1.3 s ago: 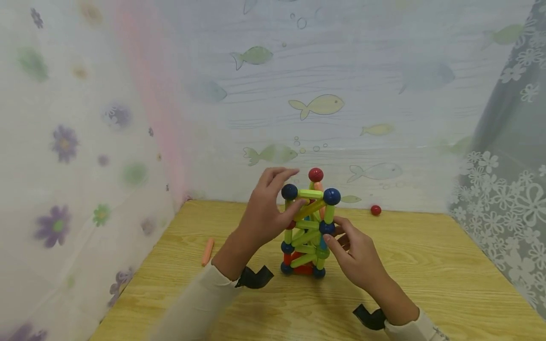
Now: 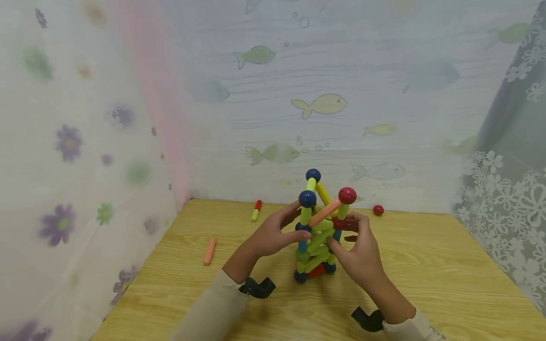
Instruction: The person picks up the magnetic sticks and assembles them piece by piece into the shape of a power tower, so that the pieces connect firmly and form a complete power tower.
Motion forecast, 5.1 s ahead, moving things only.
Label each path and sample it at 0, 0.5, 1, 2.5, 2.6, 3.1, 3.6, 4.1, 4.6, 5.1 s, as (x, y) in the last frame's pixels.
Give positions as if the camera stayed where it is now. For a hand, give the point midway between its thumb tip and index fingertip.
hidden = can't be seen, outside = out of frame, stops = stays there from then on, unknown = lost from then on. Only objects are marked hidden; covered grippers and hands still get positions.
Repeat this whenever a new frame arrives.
short lime-green magnetic stick: (311, 186) (308, 183) (308, 183) (308, 183) (308, 183) (308, 183) (308, 183) (308, 183) (309, 184) (324, 186)
short lime-green magnetic stick: (255, 216) (256, 214) (256, 213) (263, 185) (274, 175) (315, 189) (317, 195) (316, 198) (315, 198) (307, 192)
short red magnetic stick: (258, 205) (258, 205) (260, 206) (257, 241) stops
left hand: (305, 214) (258, 207) (250, 218) (262, 188) (273, 180) (313, 190) (314, 197) (305, 196) (302, 220) (308, 218)
right hand: (334, 226) (334, 226) (334, 226) (332, 227) (332, 228) (329, 231) (327, 232) (327, 234) (326, 237) (321, 248)

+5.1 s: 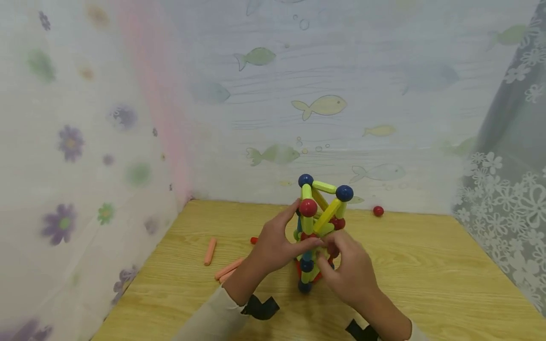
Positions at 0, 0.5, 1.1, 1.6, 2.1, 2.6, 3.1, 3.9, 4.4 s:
short red magnetic stick: (254, 241) (258, 242) (261, 242) (272, 191) (299, 181) (314, 190) (321, 196) (315, 196) (315, 196)
left hand: (308, 218) (295, 215) (258, 237) (268, 193) (292, 183) (308, 193) (313, 197) (279, 202) (213, 244)
right hand: (321, 248) (325, 234) (321, 238) stops

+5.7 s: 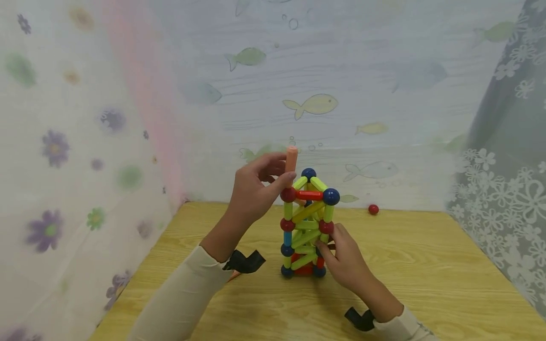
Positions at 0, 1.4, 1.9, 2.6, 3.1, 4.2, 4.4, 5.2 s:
magnetic stick-and-ball tower: (306, 233) (307, 235) (292, 234) (301, 234) (304, 233) (289, 231) stops
short lime-green magnetic stick: (319, 185) (319, 185) (311, 197) (310, 197) (311, 198) (287, 196) (286, 202) (286, 202)
short lime-green magnetic stick: (299, 183) (299, 183) (295, 188) (306, 185) (311, 186) (306, 189) (308, 198) (308, 198)
short red magnetic stick: (309, 196) (309, 196) (290, 200) (290, 191) hidden (290, 183) (290, 190) (290, 190)
long peach magnetic stick: (290, 167) (297, 169) (281, 168) (289, 160) (295, 150) (304, 158) stops
long peach magnetic stick: (219, 276) (219, 276) (223, 254) (266, 183) (295, 175) (279, 163) (279, 168) (279, 168)
long peach magnetic stick: (234, 276) (234, 276) (234, 276) (234, 276) (234, 276) (234, 276) (234, 276) (243, 225)
left hand: (291, 165) (225, 266) (229, 247) (269, 179) (295, 171) (255, 213) (243, 246) (245, 222)
right hand: (313, 235) (314, 237) (304, 239) (300, 239) (303, 240) (298, 251) (296, 252) (292, 255)

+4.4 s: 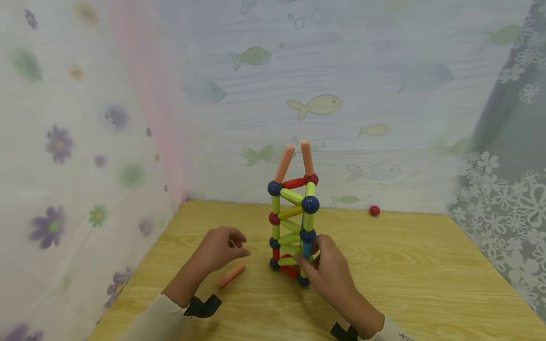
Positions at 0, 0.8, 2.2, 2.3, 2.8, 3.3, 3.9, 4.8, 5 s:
magnetic stick-and-ball tower: (292, 231) (289, 232) (294, 242) (294, 242) (294, 242) (295, 242) (297, 245) (300, 246) (305, 252)
long peach magnetic stick: (307, 158) (307, 158) (307, 158) (307, 158) (307, 158) (307, 158) (307, 158) (309, 168) (313, 171)
long peach magnetic stick: (284, 164) (284, 164) (284, 164) (284, 164) (284, 164) (284, 164) (286, 171) (289, 170) (293, 175)
long peach magnetic stick: (231, 276) (249, 225) (306, 184) (306, 184) (306, 184) (306, 184) (308, 182) (304, 181) (308, 184)
red magnetic ball: (375, 210) (375, 210) (375, 210) (375, 210) (375, 210) (361, 194) (337, 164) (302, 151) (304, 154)
left hand: (245, 246) (248, 222) (281, 179) (269, 180) (272, 196) (271, 196) (299, 164) (307, 169) (309, 175)
right hand: (300, 253) (295, 256) (315, 268) (337, 251) (379, 223) (372, 223) (336, 164) (299, 145) (303, 149)

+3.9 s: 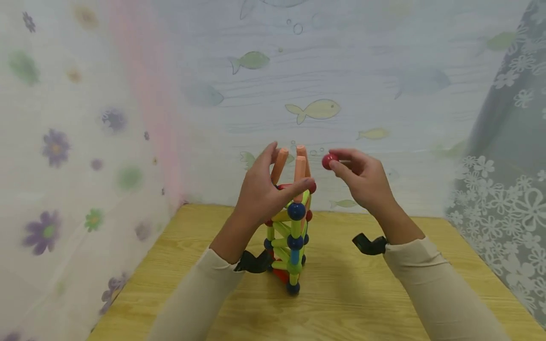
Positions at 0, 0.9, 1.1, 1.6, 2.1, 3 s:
magnetic stick-and-ball tower: (288, 236) (289, 236) (293, 241) (294, 242) (292, 242) (310, 224)
short lime-green magnetic stick: (283, 198) (283, 198) (283, 198) (283, 198) (283, 205) (311, 191)
short lime-green magnetic stick: (305, 197) (305, 197) (305, 197) (305, 197) (307, 201) (321, 181)
short red magnetic stick: (285, 187) (285, 187) (285, 187) (285, 187) (288, 193) (306, 179)
long peach magnetic stick: (305, 160) (302, 165) (305, 167) (310, 174) (306, 173) (314, 159)
long peach magnetic stick: (279, 166) (282, 165) (285, 170) (284, 175) (281, 174) (303, 164)
long peach magnetic stick: (299, 177) (296, 175) (298, 178) (302, 185) (298, 184) (325, 165)
red magnetic ball: (329, 162) (294, 147) (296, 150) (299, 151) (295, 150) (316, 138)
left hand: (290, 159) (298, 165) (300, 170) (283, 186) (275, 257) unknown
right hand: (328, 161) (290, 141) (293, 145) (320, 181) (303, 263) unknown

